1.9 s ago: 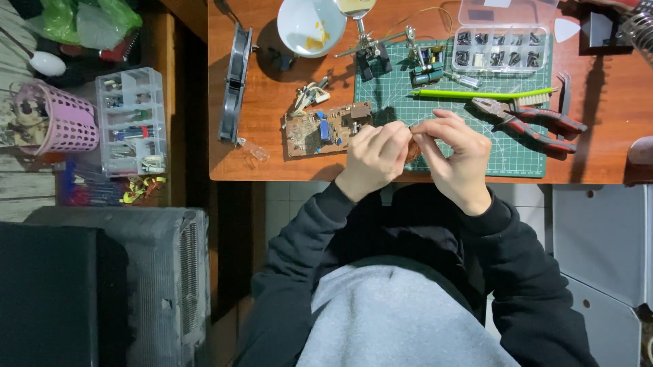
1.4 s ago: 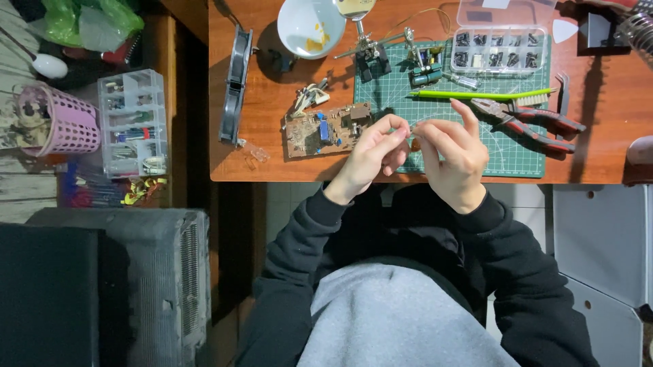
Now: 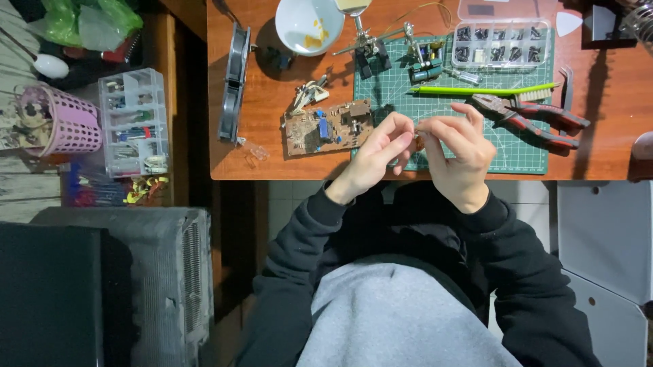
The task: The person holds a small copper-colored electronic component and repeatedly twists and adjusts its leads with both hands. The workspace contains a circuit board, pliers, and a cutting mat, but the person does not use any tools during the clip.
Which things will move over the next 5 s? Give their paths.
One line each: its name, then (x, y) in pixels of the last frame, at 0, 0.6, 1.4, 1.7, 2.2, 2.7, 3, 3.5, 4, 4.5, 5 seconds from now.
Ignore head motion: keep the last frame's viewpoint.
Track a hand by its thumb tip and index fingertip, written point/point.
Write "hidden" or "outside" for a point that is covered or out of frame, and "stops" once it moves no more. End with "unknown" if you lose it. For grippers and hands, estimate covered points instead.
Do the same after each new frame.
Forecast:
small copper wire coil: (418, 142) (417, 145) (423, 140) (421, 141) (422, 148) (423, 140) (421, 141) (422, 135) (420, 127) (407, 120) (401, 112)
left hand: (408, 134)/(414, 132) (406, 135)/(416, 136) (415, 133)/(422, 139) (416, 135)/(420, 137) (406, 135)/(418, 134) (413, 132)/(421, 141) (420, 130)/(421, 134) (429, 144)/(426, 134) (424, 137)/(420, 124) (413, 129)/(410, 112) (404, 121)/(399, 104)
right hand: (421, 126)/(419, 129) (419, 128)/(417, 130) (428, 124)/(424, 128) (427, 128)/(423, 131) (429, 127)/(425, 129) (429, 125)/(425, 129) (426, 126)/(422, 130) (428, 123)/(426, 124) (422, 129)/(428, 103) (412, 137)/(417, 111) (412, 135)/(408, 137)

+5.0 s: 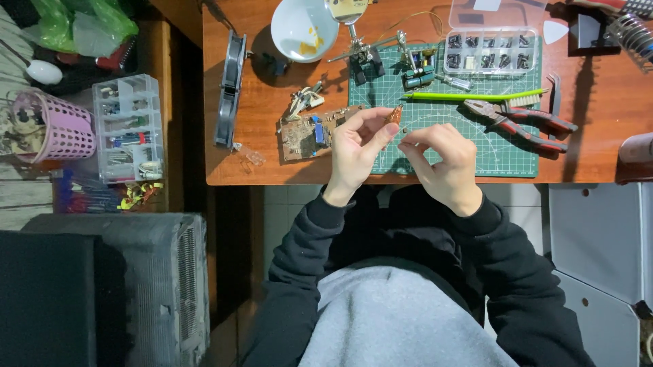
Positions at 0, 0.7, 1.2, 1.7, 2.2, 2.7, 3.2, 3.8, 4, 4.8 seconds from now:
small copper wire coil: (395, 117) (396, 113) (402, 120) (388, 113) (393, 116) (392, 121) (399, 130) (404, 130) stops
left hand: (398, 126)/(393, 109) (385, 120)/(391, 105) (397, 131)/(396, 115) (388, 124)/(384, 113) (391, 126)/(392, 101) (387, 129)/(391, 111) (391, 134)/(405, 120) (393, 131)/(398, 104) (393, 133)/(400, 108) (399, 140)/(408, 125)
right hand: (406, 140)/(402, 142) (400, 143)/(397, 144) (397, 145)/(395, 148) (401, 141)/(404, 133) (395, 143)/(391, 138) (408, 144)/(401, 148) (411, 146)/(403, 148) (413, 145)/(407, 147) (410, 147)/(406, 148) (422, 142)/(430, 160)

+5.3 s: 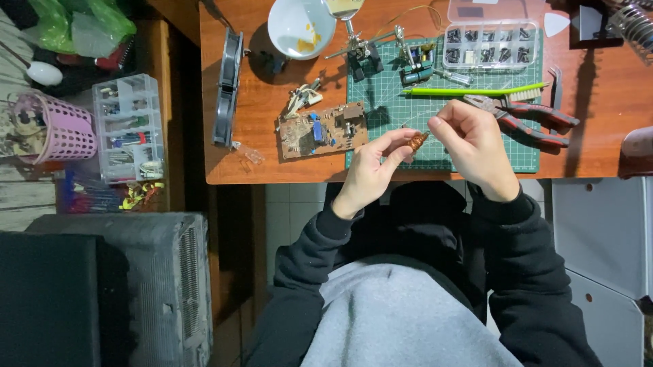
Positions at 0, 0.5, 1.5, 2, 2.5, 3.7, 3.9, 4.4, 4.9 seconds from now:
small copper wire coil: (416, 143) (409, 142) (406, 124) (403, 114) (392, 109) (404, 124) (408, 133) (413, 147) (414, 148)
left hand: (411, 148)/(418, 132) (404, 146)/(415, 131) (403, 130)/(410, 114) (397, 116)/(404, 98) (386, 114)/(394, 94) (404, 130)/(403, 113) (408, 139)/(410, 122) (410, 150)/(418, 135) (411, 152)/(415, 138)
right hand: (431, 117)/(432, 134) (433, 118)/(435, 131) (423, 128)/(417, 135) (418, 125)/(410, 127) (416, 126)/(407, 126) (421, 142)/(410, 145) (431, 144)/(426, 146) (438, 131)/(443, 133) (441, 131)/(439, 136)

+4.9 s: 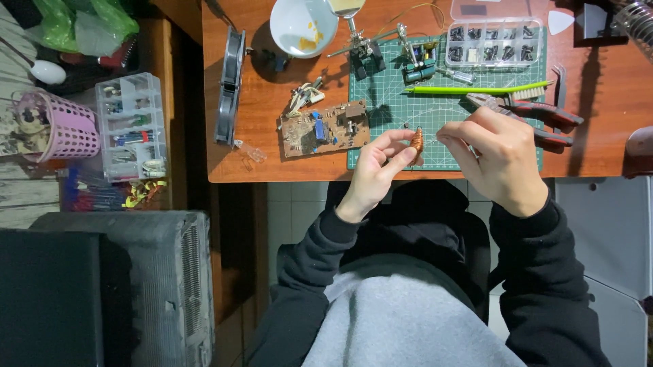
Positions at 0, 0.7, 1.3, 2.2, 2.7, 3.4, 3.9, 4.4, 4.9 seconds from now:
small copper wire coil: (416, 146) (423, 160) (413, 145) (411, 132) (405, 132) (396, 132) (394, 131) (393, 127) (389, 126)
left hand: (413, 150)/(418, 136) (415, 162)/(428, 148) (399, 149)/(415, 138) (413, 144)/(411, 124) (407, 134)/(406, 119) (392, 136)/(391, 121) (390, 131)/(395, 116) (390, 130)/(389, 116) (382, 127)/(384, 115)
right hand: (444, 129)/(442, 134) (440, 131)/(440, 134) (427, 136)/(434, 142) (417, 142)/(421, 153) (416, 144)/(414, 130) (425, 151)/(409, 155) (416, 150)/(401, 156) (419, 150)/(416, 165) (430, 143)/(412, 156)

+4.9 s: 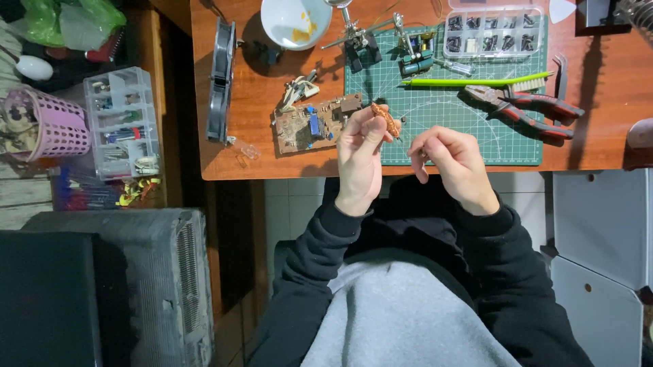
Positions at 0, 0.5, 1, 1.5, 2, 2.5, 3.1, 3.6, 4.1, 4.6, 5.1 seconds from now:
small copper wire coil: (386, 120) (382, 116) (388, 120) (389, 114) (417, 137) (432, 161) (438, 164) (422, 130) (401, 116) (389, 112) (394, 119)
left hand: (378, 122)/(381, 109) (373, 115)/(378, 99) (378, 117)/(385, 104) (385, 119)/(382, 103) (417, 147)/(420, 134) (428, 165)/(437, 156) (433, 170)/(441, 160) (418, 137)/(422, 125) (403, 121)/(401, 106) (387, 117)/(387, 101) (386, 118)/(396, 103)
right hand: (429, 138)/(410, 151) (417, 144)/(411, 143) (421, 137)/(409, 144) (399, 158)/(395, 161) (428, 152)/(434, 148) (441, 163)/(442, 162) (432, 131)/(434, 133) (421, 138)/(430, 144) (418, 146)/(412, 132) (409, 140)/(415, 135) (426, 150)/(410, 159)

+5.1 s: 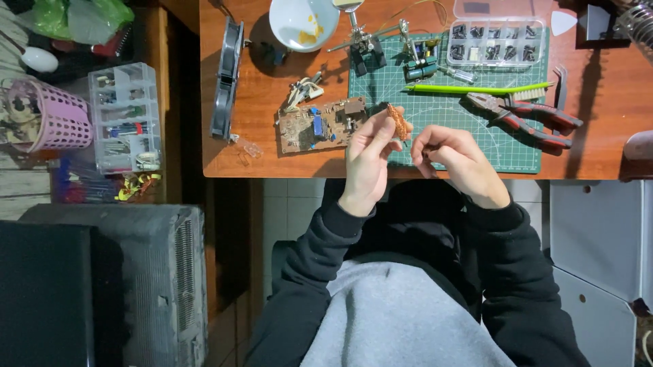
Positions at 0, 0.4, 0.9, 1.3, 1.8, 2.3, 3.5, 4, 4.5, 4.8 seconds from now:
small copper wire coil: (398, 122) (392, 113) (414, 123) (431, 141) (430, 158) (419, 152) (407, 148) (408, 155) (416, 166) (398, 147)
left hand: (390, 121)/(400, 107) (383, 113)/(391, 98) (417, 130)/(412, 116) (430, 149)/(434, 136) (432, 156)/(443, 149) (416, 148)/(430, 142) (406, 155)/(412, 148) (409, 161)/(415, 154) (417, 172)/(424, 164) (414, 147)/(417, 144)
right hand: (428, 154)/(412, 162) (402, 151)/(391, 146) (431, 155)/(428, 160) (443, 151)/(445, 146) (440, 152)/(439, 149) (437, 151)/(427, 136) (430, 157)/(426, 146) (436, 147)/(445, 162) (420, 146)/(425, 149) (415, 130)/(419, 133)

